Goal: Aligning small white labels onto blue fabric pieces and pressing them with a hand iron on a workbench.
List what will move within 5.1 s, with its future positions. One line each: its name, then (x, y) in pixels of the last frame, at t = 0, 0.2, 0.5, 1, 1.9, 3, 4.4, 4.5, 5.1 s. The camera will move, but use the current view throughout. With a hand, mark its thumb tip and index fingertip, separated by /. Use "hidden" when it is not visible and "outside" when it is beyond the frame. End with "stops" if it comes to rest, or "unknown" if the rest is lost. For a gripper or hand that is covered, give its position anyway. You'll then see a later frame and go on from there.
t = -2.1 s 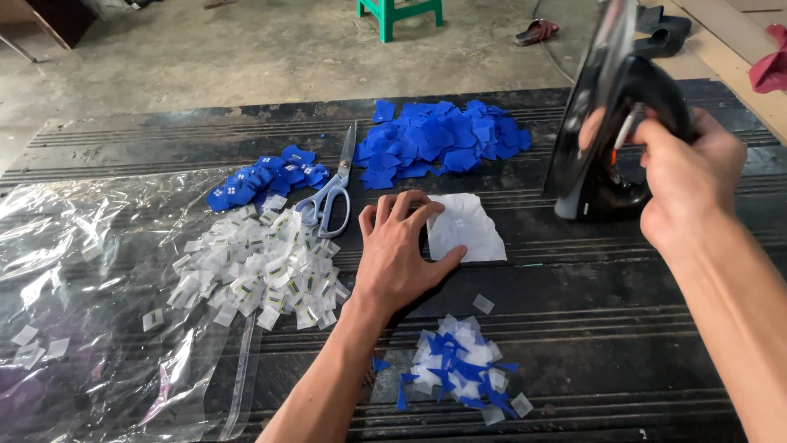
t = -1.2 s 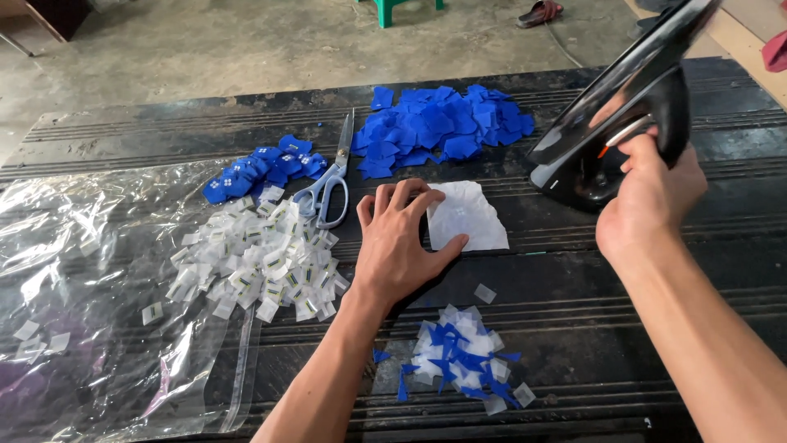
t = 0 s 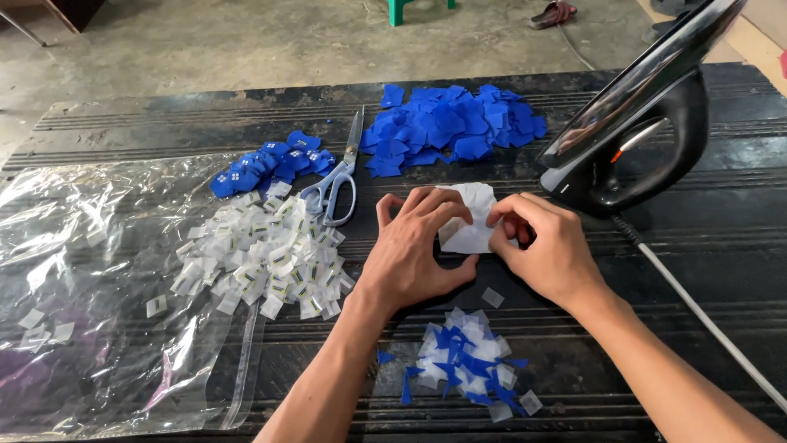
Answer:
white pressing cloth: (470, 218) (470, 217) (475, 206) (465, 192) (452, 177) (392, 197) (388, 202) (387, 201) (381, 196)
left hand: (479, 265)/(468, 227) (472, 257)/(465, 231) (462, 230)/(465, 230) (447, 212)/(448, 206) (421, 194)/(421, 189) (411, 209)/(401, 210) (412, 206)/(384, 203) (409, 204)/(378, 198) (451, 217)/(453, 191)
right hand: (495, 228)/(490, 225) (492, 225)/(489, 222) (512, 199)/(502, 196) (484, 233)/(479, 232) (488, 228)/(475, 227) stops

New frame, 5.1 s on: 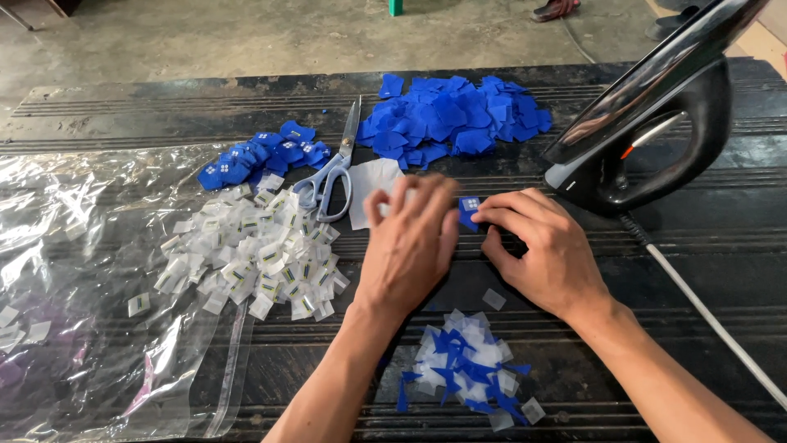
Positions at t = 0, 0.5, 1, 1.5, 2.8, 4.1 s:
left hand: (454, 214)/(456, 186) (459, 228)/(461, 215) (462, 212)/(454, 163) (467, 218)/(467, 176) (461, 215)/(462, 172) (463, 213)/(456, 165)
right hand: (491, 226)/(479, 223) (473, 226)/(474, 199) (475, 212)/(474, 197) (476, 214)/(470, 197) (474, 213)/(469, 202) (473, 212)/(473, 194)

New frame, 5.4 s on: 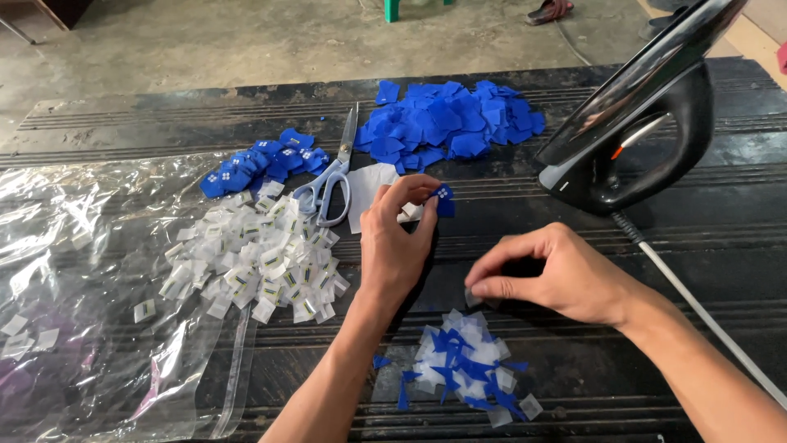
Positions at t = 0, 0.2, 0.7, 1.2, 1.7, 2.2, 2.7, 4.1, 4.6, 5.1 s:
small blue fabric piece: (444, 201) (445, 200) (444, 202) (378, 178) hidden hidden hidden hidden hidden hidden
small blue fabric piece: hidden hidden hidden hidden hidden hidden (466, 150) (464, 220) stops
clear label backing film: (473, 295) (476, 325) hidden hidden hidden hidden hidden hidden hidden hidden
left hand: (435, 201)/(438, 183) (434, 201)/(437, 183) (433, 202)/(436, 185) (366, 176)/(370, 162) (281, 153)/(280, 136) (427, 200)/(438, 191) (422, 200)/(433, 192) (415, 205)/(429, 191) (421, 206)/(434, 194) (328, 251)/(316, 235)
right hand: (475, 292)/(467, 283) (476, 329)/(472, 324) (475, 330)/(466, 320) (468, 218)/(468, 207) (470, 219)/(471, 213) (464, 201)/(463, 193) (463, 161)/(461, 158) (461, 230)/(459, 214) (465, 228)/(462, 215) (475, 210)/(470, 212)

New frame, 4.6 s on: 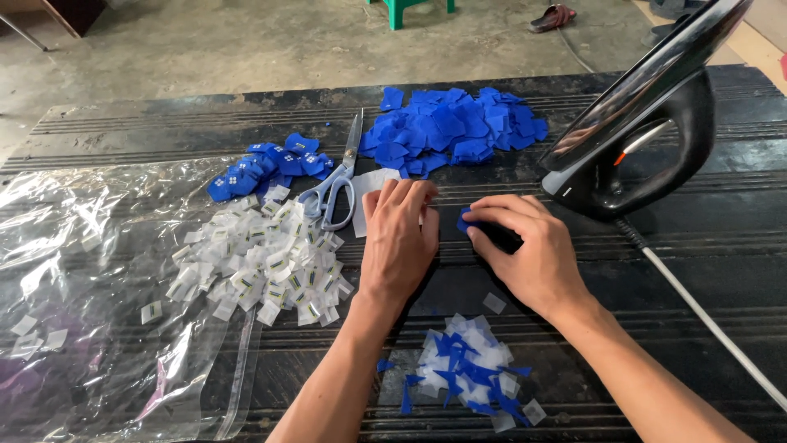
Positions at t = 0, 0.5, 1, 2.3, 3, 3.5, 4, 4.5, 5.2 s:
small white label: hidden hidden (326, 227) (475, 212) (485, 202) (468, 213) stops
left hand: (425, 209)/(438, 198) (333, 253)/(321, 238) (338, 237)/(327, 215) (475, 222)/(468, 160) (471, 225)/(461, 155) (468, 237)/(449, 172) stops
right hand: (469, 232)/(465, 219) (479, 214)/(474, 216) (479, 213)/(473, 215) (483, 211)/(480, 196) (489, 213)/(488, 202) (475, 219)/(469, 210) (475, 225)/(469, 210) (475, 227)/(473, 206) (473, 226)/(470, 202)

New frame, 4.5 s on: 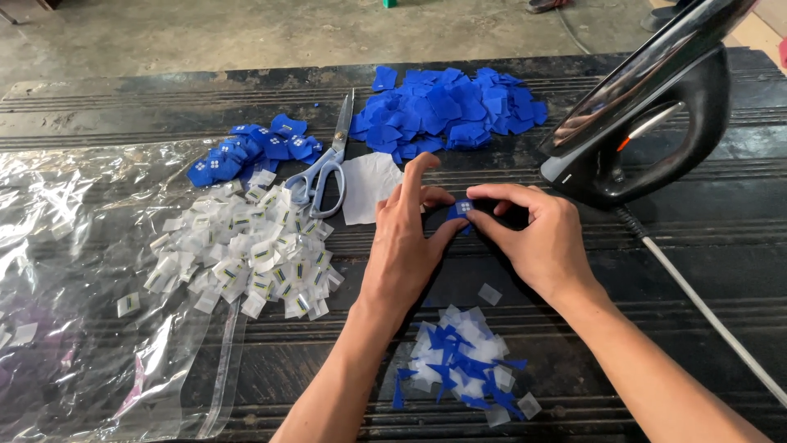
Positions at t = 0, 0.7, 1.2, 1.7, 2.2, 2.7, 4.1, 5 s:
white pressing cloth: (373, 188) (373, 188) (373, 188) (378, 181) (445, 171) (471, 218) (476, 222) (479, 224)
left hand: (463, 225)/(439, 157) (463, 227)/(438, 159) (466, 217)/(441, 158) (403, 230)/(399, 182) (457, 218)/(471, 206) (460, 220)/(459, 188) (467, 228)/(450, 200) (470, 234)/(450, 202)
right hand: (471, 216)/(469, 193) (468, 215)/(466, 189) (487, 190)/(474, 181) (499, 193)/(482, 185) (516, 171)/(488, 172) (489, 195)/(492, 172) (575, 177)/(572, 179) (730, 112)/(687, 143)

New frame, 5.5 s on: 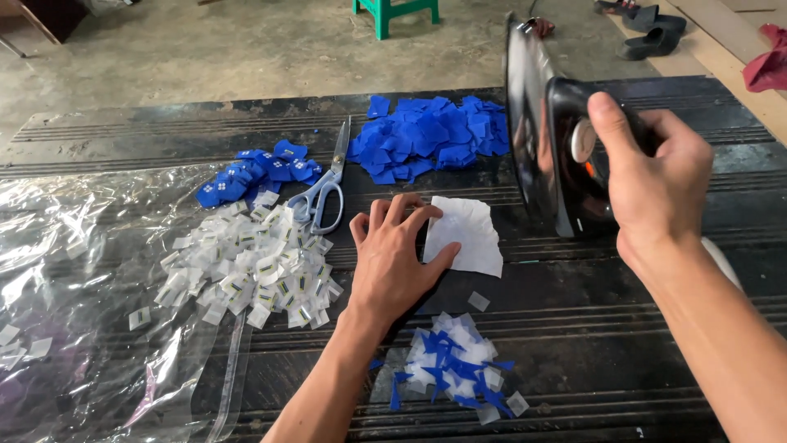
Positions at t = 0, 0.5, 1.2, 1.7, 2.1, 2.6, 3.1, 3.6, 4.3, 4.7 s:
black and chrome hand iron: (563, 141) (580, 219) (569, 224) (572, 222) (570, 223) (586, 164) (586, 115) (595, 122) stops
white pressing cloth: (464, 235) (463, 235) (462, 238) (463, 238) (464, 239) (464, 236) (463, 236) (462, 235) (462, 235) (458, 218)
left hand: (458, 246)/(439, 217) (459, 246)/(439, 215) (461, 248)/(441, 215) (461, 248)/(441, 216) (460, 248)/(441, 216) (460, 248)/(440, 217) (459, 247)/(439, 217) (460, 247)/(438, 216) (464, 284)/(451, 243) (448, 241)/(446, 236)
right hand: (598, 98)/(615, 142) (542, 174)/(597, 167) (518, 203)/(573, 208) (520, 199)/(572, 199) (519, 201)/(571, 200) (578, 116)/(616, 120) (643, 97)/(635, 120) (655, 116)/(640, 136) (498, 215)/(497, 209) (501, 210)/(498, 204)

